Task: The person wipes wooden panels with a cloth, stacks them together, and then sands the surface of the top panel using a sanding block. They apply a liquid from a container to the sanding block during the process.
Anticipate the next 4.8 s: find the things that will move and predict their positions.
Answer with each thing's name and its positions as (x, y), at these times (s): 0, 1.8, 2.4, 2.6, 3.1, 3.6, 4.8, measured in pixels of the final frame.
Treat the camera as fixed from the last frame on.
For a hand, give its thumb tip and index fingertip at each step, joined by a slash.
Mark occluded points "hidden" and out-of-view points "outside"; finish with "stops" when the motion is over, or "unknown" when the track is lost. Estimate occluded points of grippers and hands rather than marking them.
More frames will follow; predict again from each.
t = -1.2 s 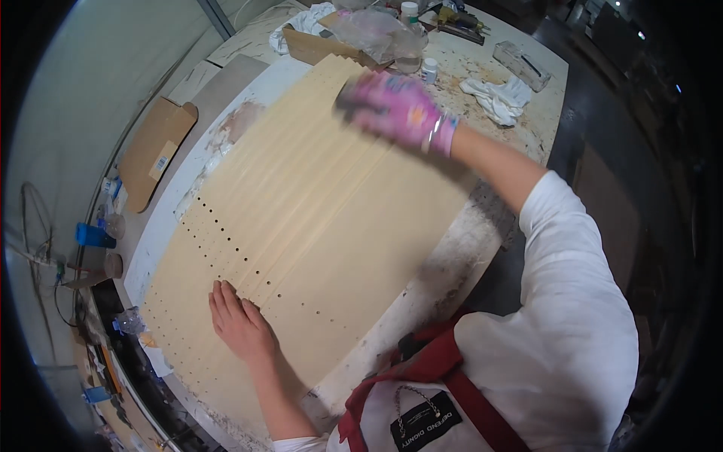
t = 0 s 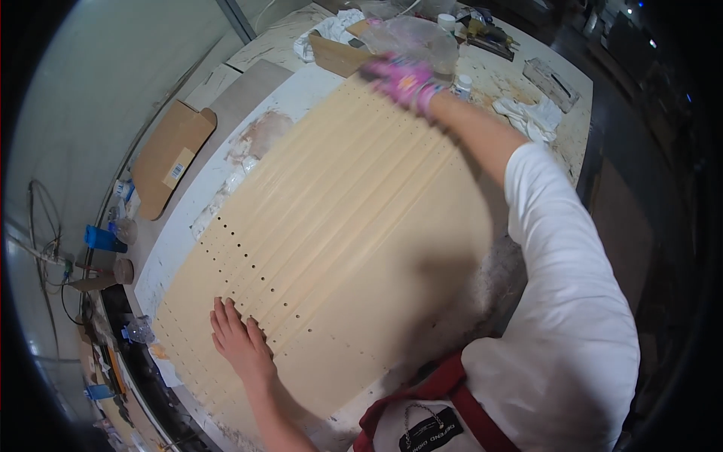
dark sanding block: (375, 70) (379, 108) (208, 381) (206, 368) (201, 325) (179, 361) (162, 324)
left hand: (248, 321)/(227, 302) (301, 378)/(273, 365) (336, 375)/(333, 359) (336, 376)/(333, 360) (335, 374)/(330, 360) (334, 376)/(329, 361) (335, 389)/(330, 371)
right hand: (369, 81)/(362, 67) (374, 128)/(375, 117) (229, 391)/(204, 380) (222, 379)/(205, 368) (211, 335)/(195, 317) (198, 371)/(183, 359) (174, 335)/(163, 324)

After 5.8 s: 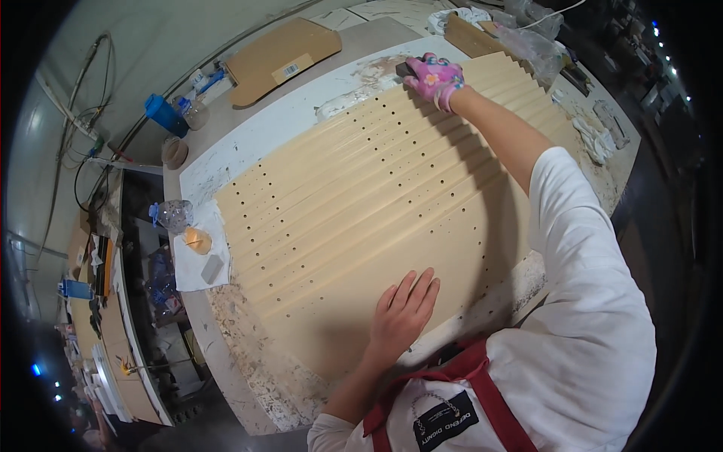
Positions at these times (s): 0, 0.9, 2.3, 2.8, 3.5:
dark sanding block: (408, 70) (563, 102) (571, 152) stops
crumpled white wiping cloth: (594, 138) (594, 138) (552, 111) (566, 89) (238, 294)
left hand: (427, 301)/(432, 283) (404, 300)/(409, 278) (480, 229)/(486, 206) (498, 216)/(493, 187) (258, 320)/(235, 320)
right hand: (410, 77)/(410, 64) (555, 106)/(561, 94) (527, 154)/(520, 124) (578, 92)/(563, 87) (506, 153)/(500, 127)

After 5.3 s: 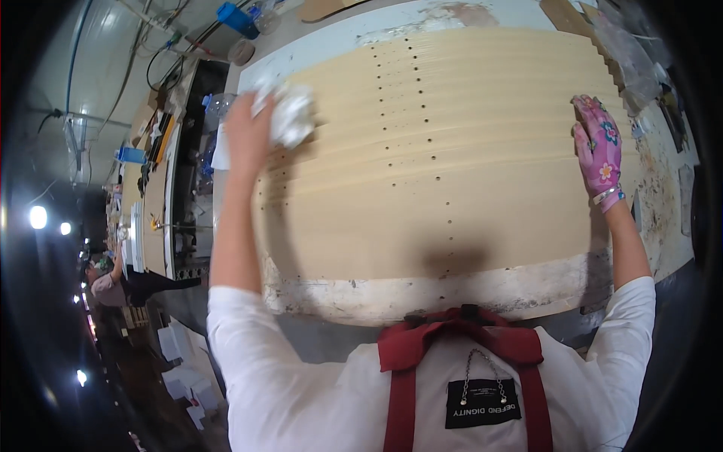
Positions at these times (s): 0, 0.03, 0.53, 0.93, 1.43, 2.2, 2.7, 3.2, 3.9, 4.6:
crumpled white wiping cloth: (286, 114) (312, 99) (289, 112) (424, 55) (277, 35) (540, 53) (617, 63) (611, 67) (682, 185) (655, 209)
left hand: (283, 101)/(274, 97) (308, 76)/(298, 69) (255, 129)/(250, 120) (494, 110)/(483, 68) (272, 44)/(265, 41) (438, 62)/(417, 19) (361, 60)/(347, 46) (350, 63)/(339, 52) (382, 123)/(376, 83) (389, 217)/(366, 177)
right hand: (584, 126)/(581, 101) (583, 126)/(581, 102) (584, 127)/(580, 101) (585, 127)/(583, 104) (591, 133)/(590, 106) (554, 48)/(545, 23) (601, 58)/(606, 51) (575, 45)/(574, 36) (686, 184)/(690, 179) (586, 170)/(593, 139)

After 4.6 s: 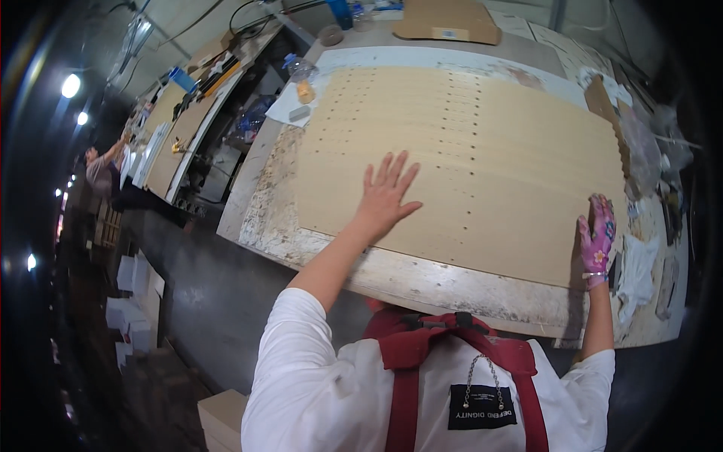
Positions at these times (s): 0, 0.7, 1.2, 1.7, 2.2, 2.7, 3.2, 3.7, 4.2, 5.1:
light gray sanding sponge: (299, 113) (303, 112) (308, 114) (341, 72) (334, 79) (332, 77) (329, 74) (326, 78) (334, 81) (333, 82)
left hand: (416, 204)/(411, 164) (305, 214)/(307, 199) (255, 159)/(259, 154) (301, 87)/(302, 80) (303, 86)/(305, 86) (314, 89)/(316, 85) (293, 77)/(294, 82) (288, 78)/(289, 82) (296, 91)/(300, 93) (299, 94)/(303, 96)
right hand: (582, 217)/(593, 194) (297, 116)/(299, 112) (307, 120)/(305, 115) (316, 61)/(331, 65) (312, 71)/(325, 72) (314, 74)/(329, 70) (315, 80)/(318, 65) (313, 81)/(318, 72) (327, 71)/(322, 77) (330, 73)/(323, 79)

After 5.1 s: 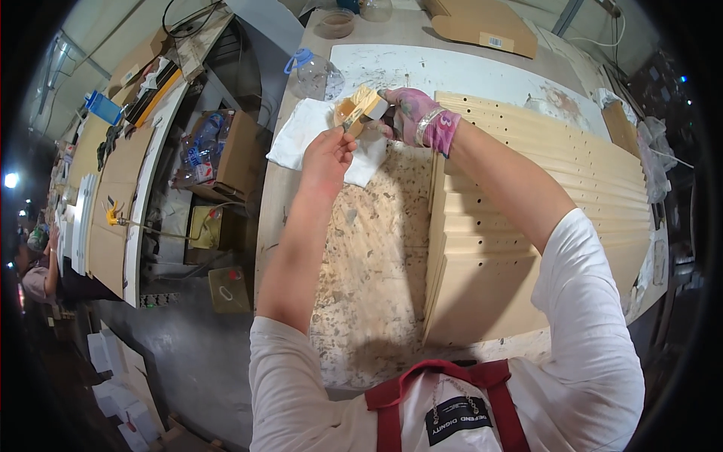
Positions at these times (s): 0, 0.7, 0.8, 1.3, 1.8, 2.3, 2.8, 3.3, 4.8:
light gray sanding sponge: (371, 103) (366, 104) (369, 103) (367, 109) (370, 102) (358, 90) (362, 97) (375, 98) (459, 225)
small metal applicator blade: (354, 116) (342, 120) (343, 118) (342, 114) (338, 108) (347, 105) hidden hidden (337, 112)
left hand: (334, 127)/(339, 131) (334, 131)/(337, 133) (333, 131)/(337, 134) (332, 124)/(334, 128) (326, 110)/(325, 114) (336, 106)/(331, 106) (341, 98)/(336, 95) (342, 99)/(337, 99) (443, 292)/(415, 248)
right hand: (384, 92)/(371, 102) (382, 90)/(369, 99) (382, 90)/(370, 99) (378, 96)/(368, 106) (373, 91)/(368, 98) (357, 90)/(358, 82) (362, 94)/(361, 91) (372, 89)/(372, 90) (478, 250)/(478, 222)

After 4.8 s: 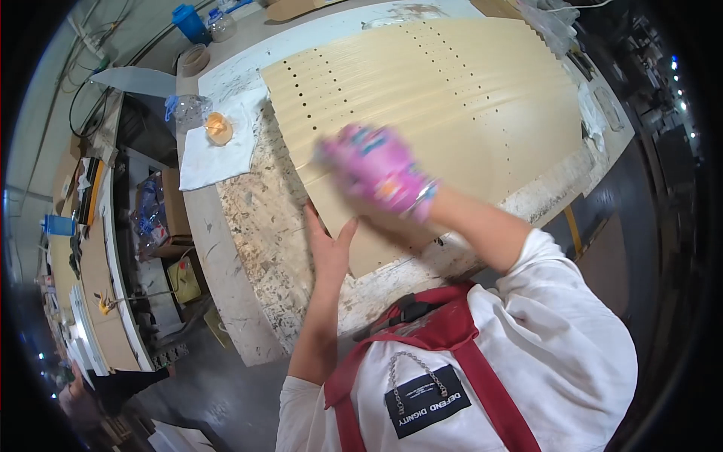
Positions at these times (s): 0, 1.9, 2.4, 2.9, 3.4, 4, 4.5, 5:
light gray sanding sponge: (325, 153) (525, 78) (544, 72) (550, 77) (556, 80) (564, 86) (575, 80) (563, 63)
left hand: (356, 219)/(316, 194) (336, 222)/(301, 214) (462, 172)/(460, 152) (449, 177)/(445, 154) (449, 176)/(450, 152) (500, 150)/(508, 131) (505, 142)/(512, 126) (508, 144)/(513, 129)
right hand: (356, 165)/(342, 142) (522, 87)/(520, 74) (545, 83)/(541, 68) (553, 88)/(549, 77) (490, 109)/(477, 100) (568, 98)/(564, 84) (576, 91)/(575, 76) (565, 68)/(560, 59)

